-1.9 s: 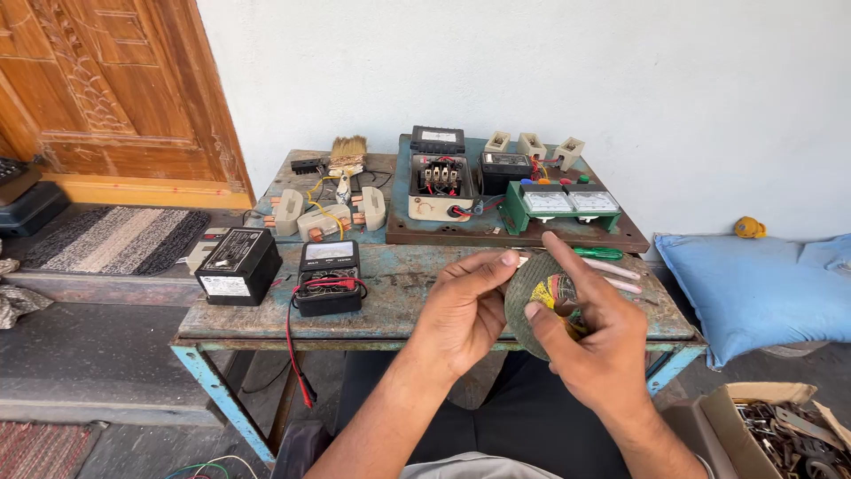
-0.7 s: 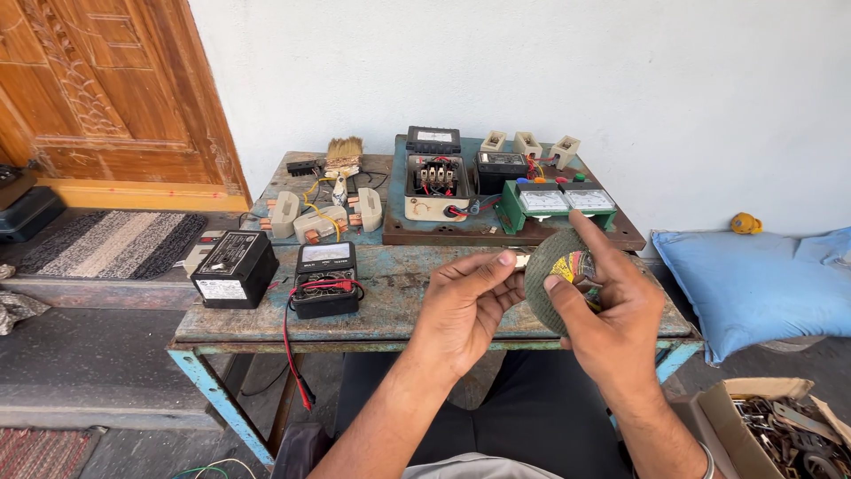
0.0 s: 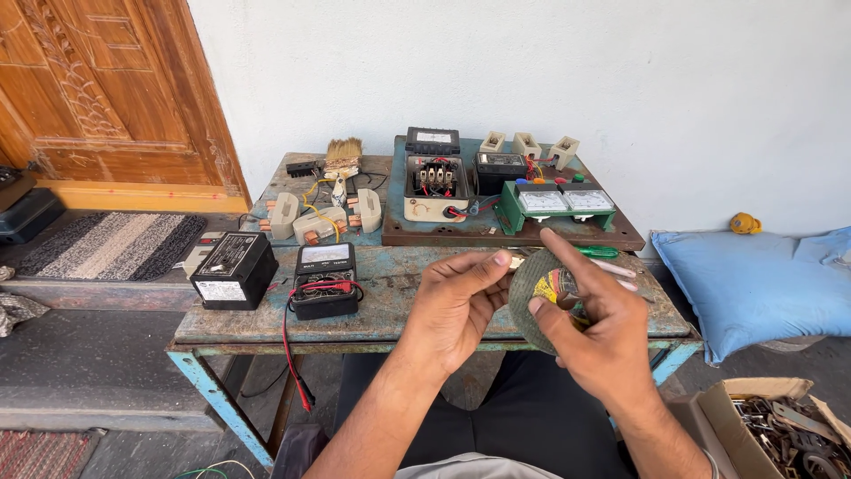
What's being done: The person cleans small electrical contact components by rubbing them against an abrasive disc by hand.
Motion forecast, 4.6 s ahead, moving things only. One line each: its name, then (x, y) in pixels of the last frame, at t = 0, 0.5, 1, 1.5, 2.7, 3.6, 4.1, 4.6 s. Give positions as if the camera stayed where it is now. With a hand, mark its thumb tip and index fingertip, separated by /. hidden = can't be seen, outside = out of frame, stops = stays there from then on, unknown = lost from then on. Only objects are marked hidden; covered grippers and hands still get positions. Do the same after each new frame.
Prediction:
green abrasive disc with yellow label: (558, 301) (553, 296) (567, 283) (573, 285) (557, 300) (582, 268) (568, 273) (574, 275)
small metal electrical contact: (515, 262) (511, 264) (514, 264) (519, 266) (516, 262) (529, 275) (519, 272) (518, 274)
left hand: (496, 260)/(506, 262) (496, 259)/(507, 265) (498, 259)/(510, 262) (502, 264)/(511, 265) (500, 257)/(511, 259) (523, 275)/(533, 274) (511, 269)/(522, 271) (506, 266)/(517, 271)
right hand: (537, 306)/(549, 236) (533, 301)/(548, 235) (547, 286)/(570, 220) (556, 283)/(580, 219) (537, 300)/(559, 236) (563, 257)/(601, 210) (554, 264)/(599, 223) (559, 261)/(600, 226)

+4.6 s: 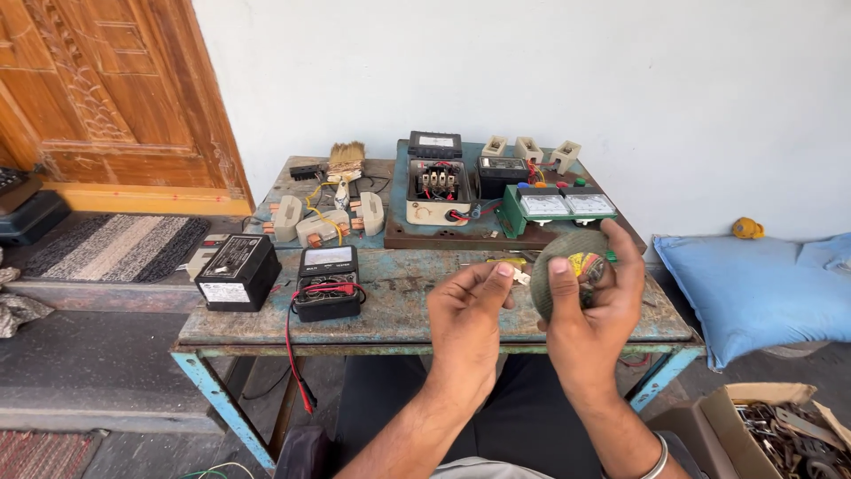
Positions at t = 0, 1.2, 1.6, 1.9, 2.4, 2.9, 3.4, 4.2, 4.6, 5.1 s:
green abrasive disc with yellow label: (576, 278) (604, 278) (589, 279) (588, 277) (590, 279) (599, 281) (579, 291) (570, 298) (556, 312) (557, 308)
small metal electrical contact: (520, 277) (527, 283) (536, 294) (539, 298) (542, 306) (536, 288) (525, 276) (521, 277) stops
left hand: (508, 269)/(518, 274) (511, 275)/(523, 280) (528, 282)/(533, 285) (530, 284)/(536, 291) (537, 290)/(541, 302) (523, 273)/(532, 284) (512, 266)/(519, 269) (508, 269)/(515, 272) (502, 265)/(512, 273) (501, 265)/(512, 271)
right hand: (560, 265)/(601, 229) (589, 265)/(616, 216) (562, 271)/(589, 213) (563, 271)/(587, 209) (563, 274)/(593, 214) (581, 270)/(615, 223) (564, 282)/(604, 235) (555, 284)/(595, 241) (540, 297)/(578, 252) (540, 299)/(575, 251)

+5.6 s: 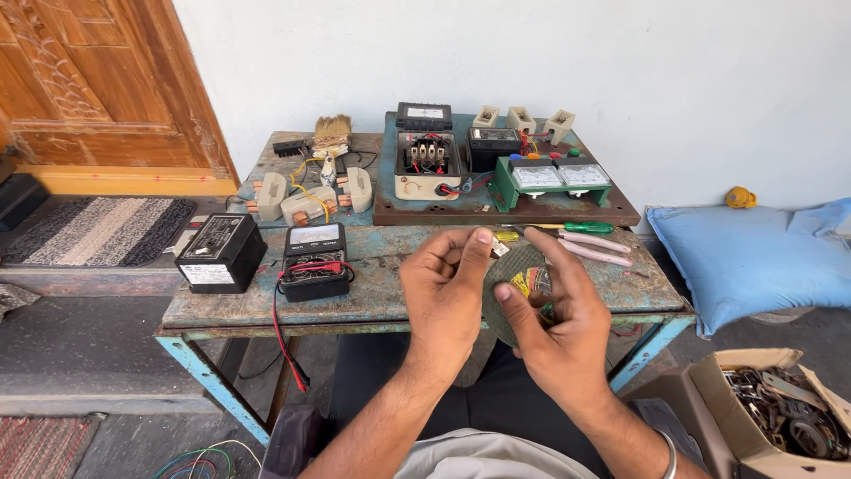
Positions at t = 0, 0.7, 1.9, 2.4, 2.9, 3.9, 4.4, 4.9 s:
green abrasive disc with yellow label: (528, 293) (587, 252) (580, 253) (596, 255) (631, 225) (590, 262) (589, 257) (585, 265)
small metal electrical contact: (499, 247) (512, 250) (531, 288) (552, 293) (583, 302) (550, 289) (563, 295) (544, 270)
left hand: (483, 235)/(493, 244) (500, 244)/(505, 244) (530, 268)/(528, 283) (555, 287)/(550, 288) (585, 317)/(582, 306) (557, 295)/(557, 286) (569, 303)/(565, 299) (548, 286)/(548, 276)
right hand: (502, 286)/(531, 226) (581, 237)/(617, 192) (562, 244)/(594, 192) (590, 241)/(640, 199) (635, 206)/(664, 178) (588, 254)/(604, 207) (586, 247)/(606, 206) (579, 257)/(599, 211)

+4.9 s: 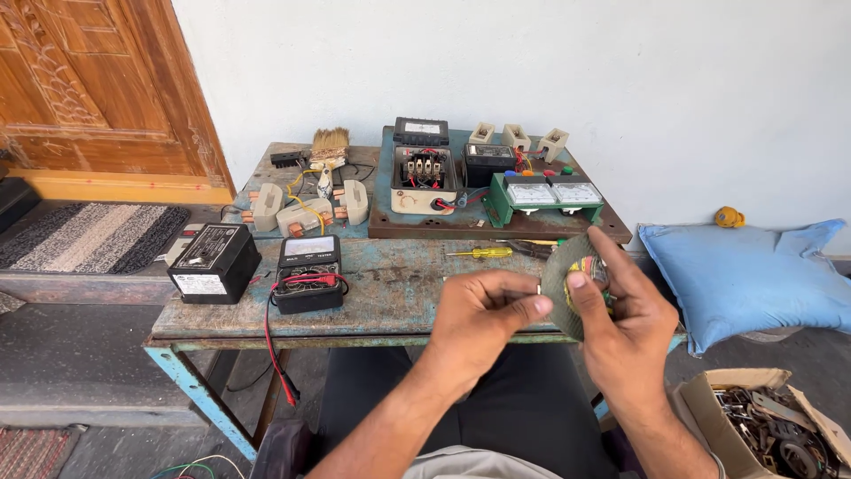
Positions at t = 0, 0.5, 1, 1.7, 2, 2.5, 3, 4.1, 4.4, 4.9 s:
green abrasive disc with yellow label: (581, 286) (576, 253) (537, 276) (537, 280) (535, 277) (538, 279) (551, 268) (525, 294) (518, 292) (510, 312)
small metal electrical contact: (541, 291) (559, 309) (413, 274) (432, 278) stops
small metal electrical contact: (481, 224) (481, 224) (481, 224) (481, 224) (481, 224) (497, 224) (513, 224) (471, 308) stops
left hand: (544, 306)/(544, 296) (561, 325)/(563, 313) (408, 272)/(408, 271) (433, 239)/(432, 240) (477, 233)/(473, 230) (477, 247)/(479, 237) (502, 232)/(505, 234) (461, 312)/(467, 305) (469, 315)/(468, 313) (468, 316)/(472, 312)
right hand: (575, 278)/(595, 234) (576, 242)/(596, 208) (529, 274)/(537, 251) (529, 272)/(536, 251) (529, 271)/(539, 251) (528, 274)/(535, 253) (549, 262)/(559, 243) (520, 291)/(530, 259) (514, 293)/(523, 256) (497, 303)/(500, 272)

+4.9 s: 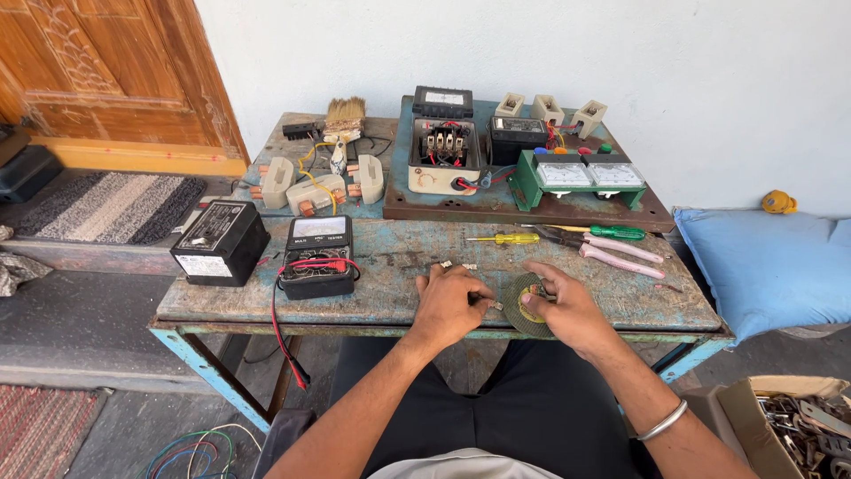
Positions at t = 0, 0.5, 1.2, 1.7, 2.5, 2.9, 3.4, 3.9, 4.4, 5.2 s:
green abrasive disc with yellow label: (533, 305) (520, 301) (522, 301) (523, 302) (523, 300) (523, 304) (526, 303) (549, 292) (546, 291) (533, 302)
small metal electrical contact: (496, 305) (487, 298) (488, 296) (489, 296) (490, 298) (488, 297) (489, 300) (494, 302) (503, 278) (534, 261)
left hand: (486, 307)/(490, 303) (486, 309)/(486, 306) (489, 307)/(488, 306) (488, 307)/(485, 307) (489, 308)/(486, 304) (486, 307)/(485, 305) (488, 309)/(485, 309) (489, 313)/(487, 295) (501, 281)/(501, 280) (532, 287)/(524, 252)
right hand: (519, 295)/(522, 260) (512, 289)/(511, 266) (510, 292)/(505, 275) (511, 293)/(505, 276) (513, 289)/(508, 271) (508, 296)/(501, 277) (512, 291)/(524, 276) (547, 274)/(544, 263) (549, 276)/(568, 236) (544, 272)/(550, 257)

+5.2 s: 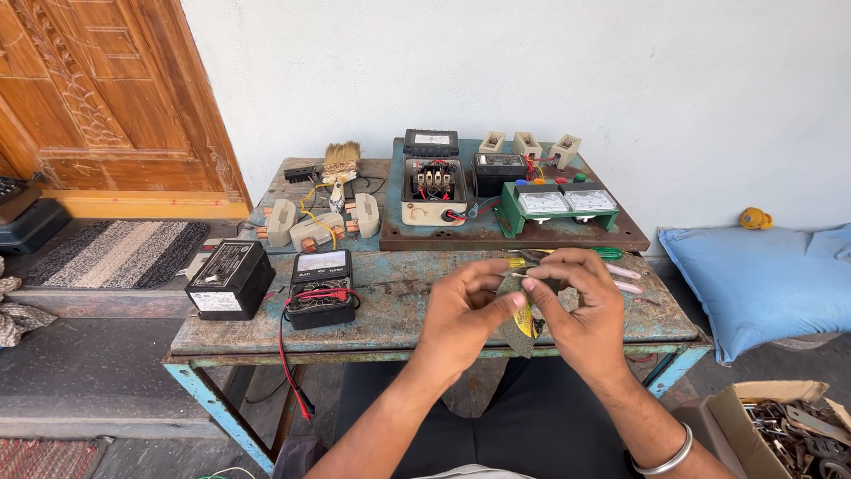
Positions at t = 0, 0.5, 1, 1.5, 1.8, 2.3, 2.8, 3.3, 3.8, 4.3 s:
green abrasive disc with yellow label: (521, 313) (515, 292) (515, 302) (514, 304) (511, 302) (518, 304) (515, 299) (521, 308) (519, 300) (523, 301)
small metal electrical contact: (519, 275) (530, 275) (531, 278) (549, 278) (524, 281) (525, 278) hidden hidden hidden hidden
left hand: (519, 300)/(512, 269) (522, 292)/(535, 268) (524, 302)/(540, 286) (514, 298)/(529, 289) (515, 298)/(526, 291) (531, 314)/(545, 294) (521, 318)/(539, 288) (523, 326)/(542, 303) (523, 324)/(543, 292) (532, 323)/(548, 297)
right hand: (529, 286)/(534, 272) (548, 289)/(547, 278) (542, 291)/(544, 278) (558, 281)/(559, 269) (535, 298)/(531, 281) (532, 292)/(531, 271) (523, 296)/(524, 284) (511, 321)/(517, 305) (518, 309)/(518, 293) (531, 301)/(535, 286)

